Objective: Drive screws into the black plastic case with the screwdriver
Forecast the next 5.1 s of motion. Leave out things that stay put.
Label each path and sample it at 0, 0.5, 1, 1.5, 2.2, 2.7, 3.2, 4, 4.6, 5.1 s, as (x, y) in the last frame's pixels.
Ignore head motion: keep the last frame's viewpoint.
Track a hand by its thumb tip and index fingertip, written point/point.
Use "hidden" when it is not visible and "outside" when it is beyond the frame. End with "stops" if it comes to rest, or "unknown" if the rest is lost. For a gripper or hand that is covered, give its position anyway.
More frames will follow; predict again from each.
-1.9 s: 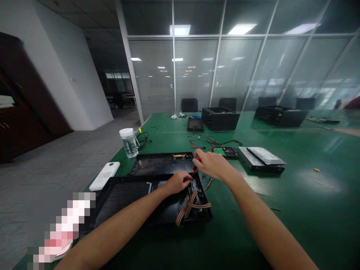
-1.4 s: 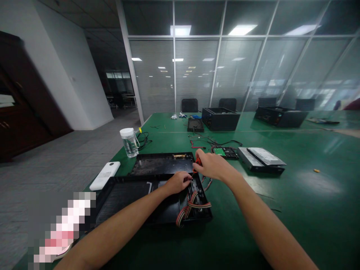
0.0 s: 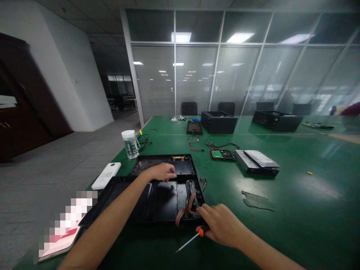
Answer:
screwdriver with orange and black handle: (200, 232) (227, 239) (221, 199) (217, 175) (215, 174) (217, 172) (218, 170) (216, 177) (209, 179) (208, 181)
black plastic case panel with ribbon cables: (147, 200) (164, 210) (157, 165) (155, 171) stops
black plastic case panel with small gold board: (163, 164) (162, 165) (160, 199) (158, 209) stops
left hand: (176, 177)/(175, 177) (168, 179)/(170, 176) (168, 231)/(170, 228) (163, 242)/(165, 235) (197, 192)/(195, 193) (197, 188)/(197, 187) (197, 188)/(198, 191) (195, 190)/(197, 191) (194, 190)/(196, 184) (194, 190)/(196, 184)
right hand: (203, 229)/(201, 217) (238, 240)/(227, 227) (197, 185)/(191, 180) (216, 176)/(216, 170) (212, 176)/(210, 170) (213, 174)/(212, 171) (213, 173)/(214, 175) (223, 165)/(224, 169) (215, 172)/(215, 174) (212, 173)/(217, 177)

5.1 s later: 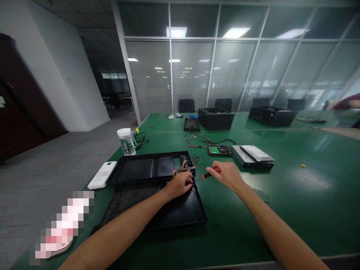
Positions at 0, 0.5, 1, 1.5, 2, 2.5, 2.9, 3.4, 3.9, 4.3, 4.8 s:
screwdriver with orange and black handle: (205, 176) (195, 173) (197, 173) (197, 173) (200, 173) (240, 158) (213, 250) (200, 208) (213, 180) (221, 164) (206, 172)
black plastic case panel with ribbon cables: (152, 168) (152, 168) (152, 168) (152, 168) (152, 168) (152, 168) (152, 168) (150, 162) (149, 190) (151, 204) (150, 199)
black plastic case panel with small gold board: (154, 205) (152, 206) (151, 207) (152, 206) (152, 206) (154, 205) (156, 212) (160, 193) (157, 175) (156, 164) (156, 164)
left hand: (191, 186)/(193, 180) (190, 186)/(193, 180) (190, 186)/(193, 180) (191, 186)/(193, 180) (191, 186)/(193, 180) (196, 196)/(197, 191) (167, 178)/(166, 173) (162, 179)/(160, 176) (161, 223)/(160, 220) (159, 238)/(159, 233) (172, 179)/(172, 181)
right hand: (208, 168)/(213, 172) (193, 164)/(196, 163) (195, 164)/(200, 163) (195, 163)/(200, 163) (200, 162)/(208, 167) (225, 159)/(228, 161) (220, 244)/(211, 236) (206, 207)/(204, 204) unknown

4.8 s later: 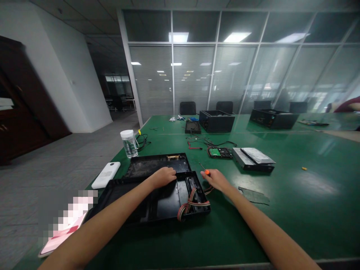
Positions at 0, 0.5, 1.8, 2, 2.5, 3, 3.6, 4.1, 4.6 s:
screwdriver with orange and black handle: (207, 173) (203, 177) (210, 170) (212, 169) (207, 164) (201, 172) (192, 170) (189, 166) (190, 167)
left hand: (173, 179)/(173, 181) (171, 179)/(171, 180) (187, 177)/(189, 176) (187, 177)/(189, 177) stops
right hand: (202, 173)/(206, 180) (198, 178)/(204, 185) (204, 170)/(207, 178) (206, 169)/(209, 174) (216, 160)/(215, 163) (211, 164)/(210, 168) (194, 162)/(198, 164) (187, 155)/(193, 160) (192, 156)/(195, 158)

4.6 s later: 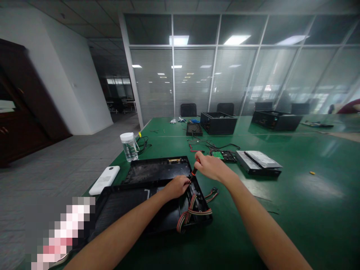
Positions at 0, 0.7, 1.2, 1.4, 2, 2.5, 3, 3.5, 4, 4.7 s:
screwdriver with orange and black handle: (193, 173) (193, 172) (194, 175) (199, 176) (238, 180) (220, 258) (219, 223) (218, 199) (217, 183) (217, 181)
black plastic case panel with ribbon cables: (148, 208) (148, 208) (147, 208) (146, 208) (147, 211) (150, 214) (159, 211) (152, 173) stops
black plastic case panel with small gold board: (157, 170) (157, 170) (157, 170) (157, 170) (157, 170) (160, 169) (161, 167) (147, 218) (154, 219) (155, 213)
left hand: (189, 185)/(191, 186) (188, 186)/(191, 186) (188, 185)/(191, 186) (188, 185)/(191, 185) (177, 191)/(178, 192) (171, 179)/(167, 178) (166, 183)/(163, 179) (163, 244)/(163, 243) (167, 251)/(166, 241) (186, 192)/(184, 194)
right hand: (196, 162)/(198, 163) (194, 164)/(198, 164) (194, 166)/(200, 168) (205, 175)/(204, 175) (226, 176)/(229, 185) (222, 252)/(212, 236) (223, 223)/(219, 218) (199, 185)/(191, 180) (221, 182)/(215, 176) (217, 178)/(214, 175)

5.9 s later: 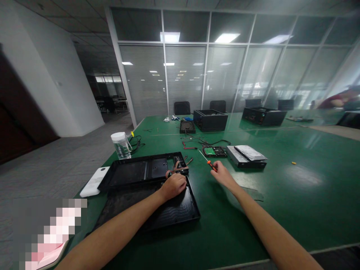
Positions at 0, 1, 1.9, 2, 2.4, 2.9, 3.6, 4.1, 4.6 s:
screwdriver with orange and black handle: (209, 163) (200, 176) (199, 176) (199, 177) (194, 178) (188, 176) (190, 176) (214, 158) (188, 225)
black plastic case panel with small gold board: (146, 206) (146, 209) (145, 210) (145, 211) (146, 211) (145, 212) (145, 211) (145, 212) (143, 215)
left hand: (186, 184)/(185, 186) (185, 188)/(187, 182) (186, 189)/(188, 184) (186, 189)/(188, 184) (186, 189)/(188, 184) (186, 189)/(187, 184) (186, 190)/(187, 184) (188, 194)/(189, 193) (181, 181)/(179, 179)
right hand: (213, 170)/(213, 168) (207, 169)/(207, 169) (206, 169)/(206, 169) (206, 169)/(206, 169) (194, 172)/(200, 172) (182, 169)/(189, 166) (189, 170)/(193, 170) (221, 163)/(219, 166) (196, 226)/(188, 215)

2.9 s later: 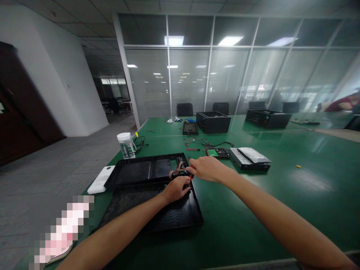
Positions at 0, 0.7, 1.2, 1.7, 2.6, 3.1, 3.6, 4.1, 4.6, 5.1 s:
screwdriver with orange and black handle: (192, 175) (194, 176) (218, 159) (192, 223) (207, 181) (212, 168) (200, 175) (201, 176) (212, 164) (210, 166)
black plastic case panel with ribbon cables: (149, 171) (149, 171) (149, 171) (150, 171) (151, 177) (151, 216) (147, 209) stops
black plastic case panel with small gold board: (150, 209) (150, 209) (150, 210) (150, 211) (156, 181) (159, 170) stops
left hand: (189, 189)/(191, 184) (190, 189)/(191, 184) (192, 193)/(193, 193) (185, 181)/(183, 179) (163, 201)/(163, 198) (161, 256)/(164, 253) (170, 222)/(165, 221) (172, 186)/(171, 187) (187, 184)/(187, 185) (190, 182)/(190, 183)
right hand: (187, 168)/(194, 166) (193, 170)/(197, 170) (224, 164)/(222, 167) (200, 224)/(192, 212) (196, 193)/(191, 186) (215, 173)/(213, 169) (200, 180)/(200, 183) (200, 180)/(203, 184) (209, 168)/(210, 173) (208, 169)/(209, 174)

